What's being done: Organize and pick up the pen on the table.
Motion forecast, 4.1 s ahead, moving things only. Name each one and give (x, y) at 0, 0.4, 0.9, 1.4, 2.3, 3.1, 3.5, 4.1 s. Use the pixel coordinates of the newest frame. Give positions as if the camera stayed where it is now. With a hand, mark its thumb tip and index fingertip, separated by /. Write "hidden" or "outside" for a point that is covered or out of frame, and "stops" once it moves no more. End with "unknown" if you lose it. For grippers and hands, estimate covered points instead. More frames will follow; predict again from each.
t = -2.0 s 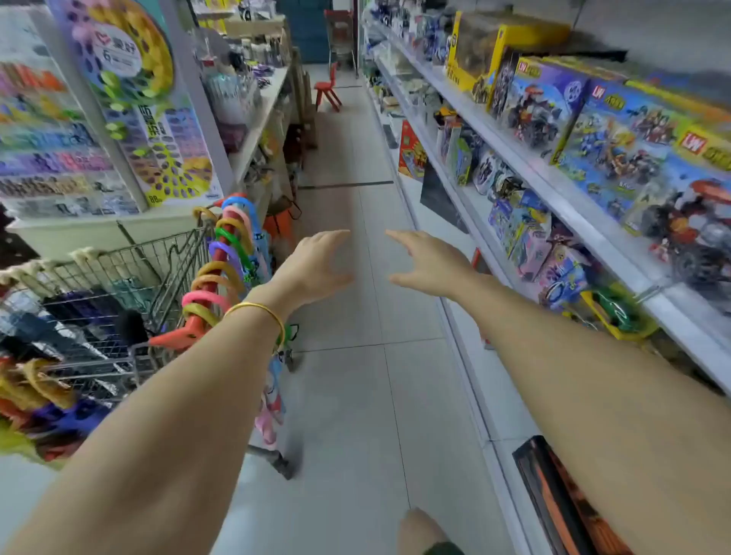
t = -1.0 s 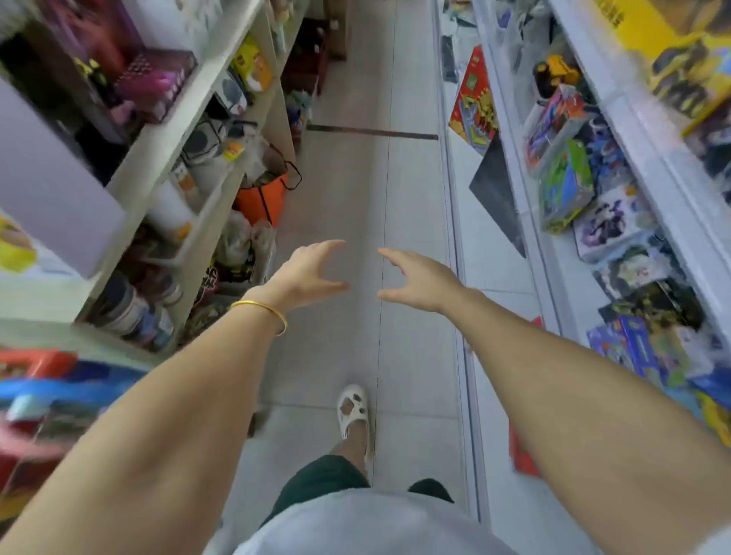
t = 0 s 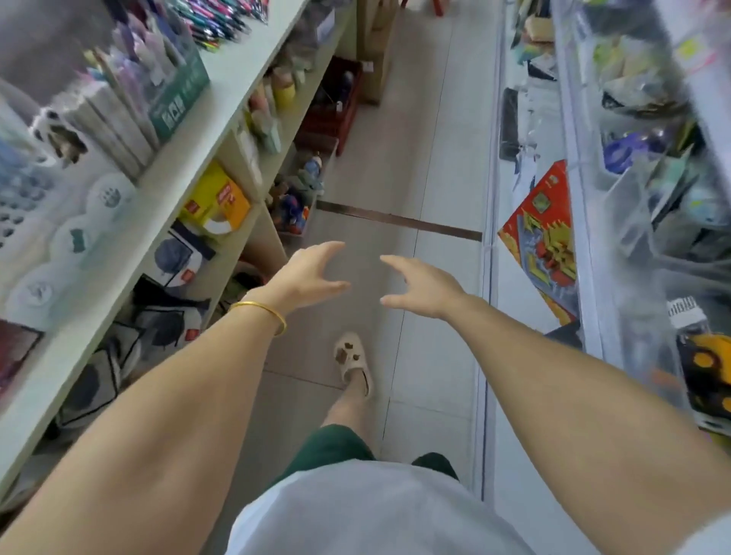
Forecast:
left hand: (348, 282)/(340, 238) (357, 107)/(350, 81) outside outside outside outside outside outside
right hand: (381, 295)/(381, 252) (377, 106)/(378, 82) outside outside outside outside outside outside

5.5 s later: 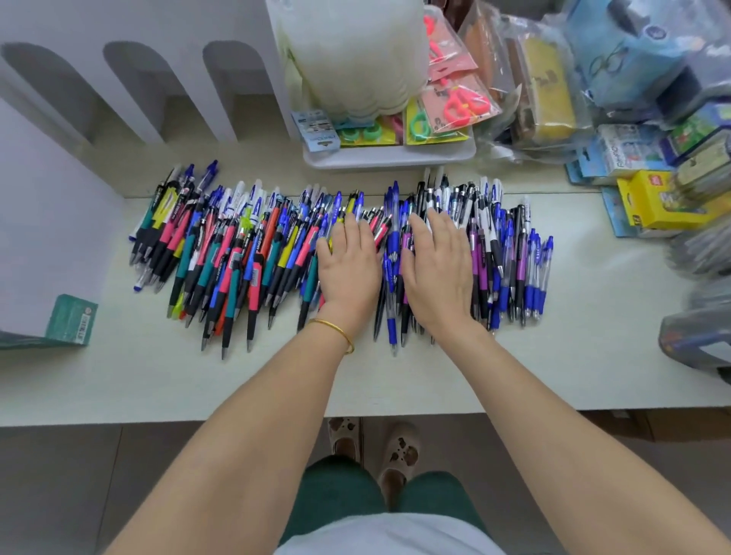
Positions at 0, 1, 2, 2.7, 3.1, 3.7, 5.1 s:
pile of multicoloured pens: (254, 254) (267, 253) (317, 260) (330, 262) (338, 262) (344, 263) (328, 261)
left hand: (378, 249)/(359, 216) (298, 250)/(297, 232) (207, 217)/(184, 203) (259, 225)/(210, 208) (270, 220)/(217, 208) (301, 225)/(241, 209) (310, 234)/(286, 203)
right hand: (410, 247)/(418, 215) (365, 250)/(349, 225) (224, 230)/(236, 223) (295, 207)/(302, 195) (370, 220)/(392, 201) (371, 224)/(397, 204) (338, 250)/(354, 264)

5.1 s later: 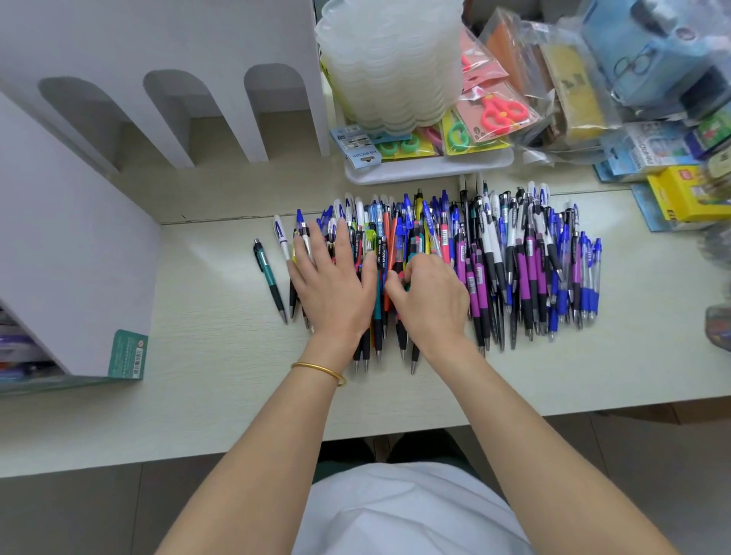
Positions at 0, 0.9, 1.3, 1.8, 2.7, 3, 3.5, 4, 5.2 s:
pile of purple, white and blue pens: (525, 263) (525, 263) (514, 265) (502, 265) (508, 265) (507, 266) (523, 264) stops
pile of multicoloured pens: (371, 275) (379, 273) (345, 275) (345, 275) (345, 275) (345, 275) (368, 278) (361, 277) (377, 278)
left hand: (367, 252)/(334, 221) (384, 216)/(361, 204) (508, 228)/(494, 200) (542, 235)/(519, 198) (538, 237)/(515, 201) (522, 236)/(514, 204) (298, 276)/(279, 252) (324, 256)/(275, 232) (312, 257)/(272, 233)
right hand: (393, 265)/(410, 278) (460, 237)/(455, 236) (594, 246)/(604, 233) (568, 241)/(579, 228) (581, 244)/(592, 223) (572, 238)/(575, 207) (418, 246)/(397, 216) (365, 255)/(347, 231) (354, 252)/(339, 232)

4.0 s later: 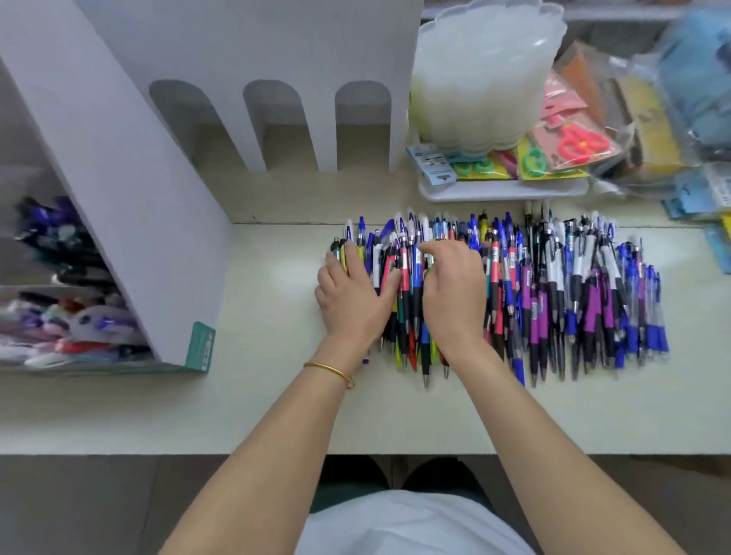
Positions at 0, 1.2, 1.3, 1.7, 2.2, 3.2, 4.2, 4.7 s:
pile of multicoloured pens: (420, 292) (438, 295) stops
handful of assorted pens: hidden (353, 281) (353, 280) (349, 281) (353, 278) (346, 272) (335, 253) (396, 178)
left hand: (393, 268)/(345, 240) (377, 268)/(339, 240) (376, 268)/(338, 240) (372, 274)/(334, 244) (365, 278)/(334, 240) (362, 273)/(342, 246) (354, 239)/(332, 215) (434, 178)/(398, 118)
right hand: (439, 271)/(422, 246) (425, 267)/(411, 246) (424, 265)/(411, 247) (421, 263)/(406, 243) (419, 261)/(406, 243) (418, 259)/(407, 241) (408, 252)/(394, 237) (433, 208)/(393, 214)

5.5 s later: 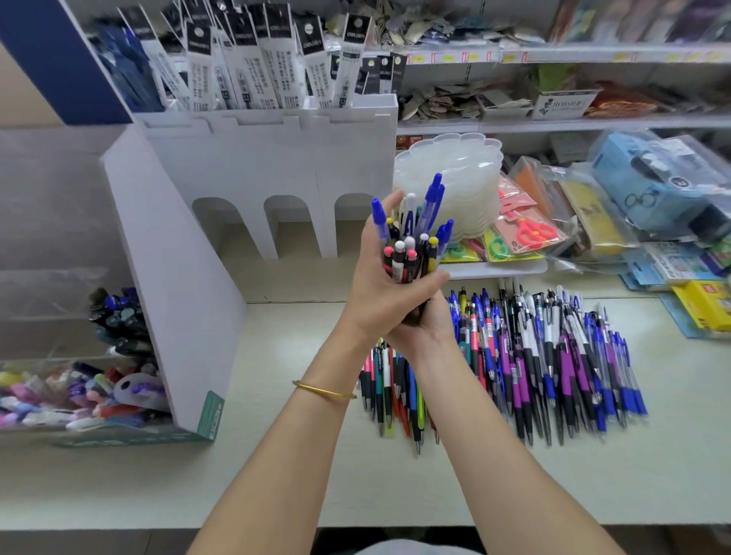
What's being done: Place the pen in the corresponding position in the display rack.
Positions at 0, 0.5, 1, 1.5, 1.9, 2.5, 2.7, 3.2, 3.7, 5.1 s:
handful of assorted pens: (408, 261) (392, 249) (363, 283) (284, 359) (168, 395) outside outside outside outside outside
blue clear-barrel pen: hidden hidden (379, 281) (324, 342) (240, 364) outside outside outside outside outside
left hand: (436, 280)/(399, 200) (428, 259)/(394, 224) (406, 292)/(404, 269) (317, 342)/(318, 322) (208, 392)/(213, 354) outside outside outside outside outside
right hand: (407, 261)/(384, 253) (407, 249)/(387, 240) (402, 242)/(397, 242) (326, 306)/(311, 299) (174, 329)/(188, 302) outside outside outside outside outside

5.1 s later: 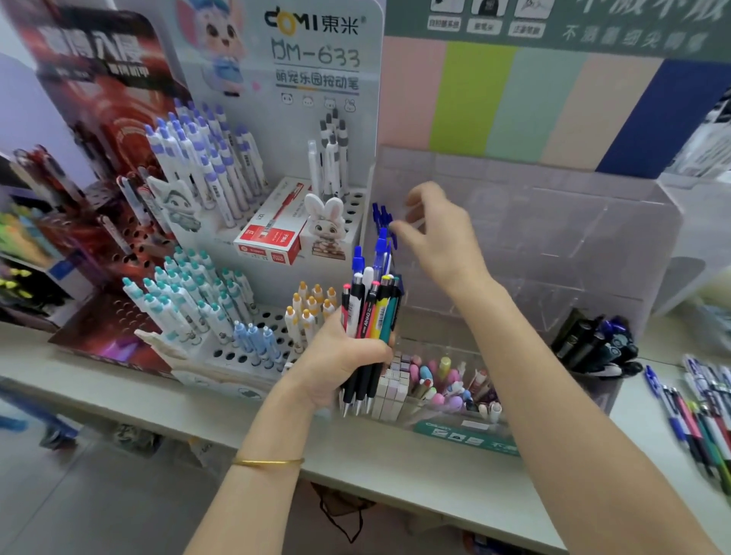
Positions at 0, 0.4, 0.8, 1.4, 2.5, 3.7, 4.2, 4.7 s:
handful of assorted pens: (367, 338) (388, 338) (389, 338) (392, 339) (382, 298) (459, 265) (459, 279) (511, 285)
pair of blue clear-barrel pens: (370, 269) (413, 264) (435, 234) (443, 226) (395, 243) stops
left hand: (395, 359)/(392, 327) (414, 359)/(415, 323) (415, 362)/(419, 328) (421, 361)/(424, 323) (416, 310)/(405, 278) (459, 287)/(458, 245) (457, 295)/(447, 261) (495, 307)/(499, 274)
right hand: (394, 219)/(405, 204) (386, 246)/(381, 262) (421, 190)/(417, 217) (438, 184)/(446, 203) (455, 248)/(447, 254) (500, 220)/(491, 212) (493, 231)/(490, 231) (545, 229)/(546, 238)

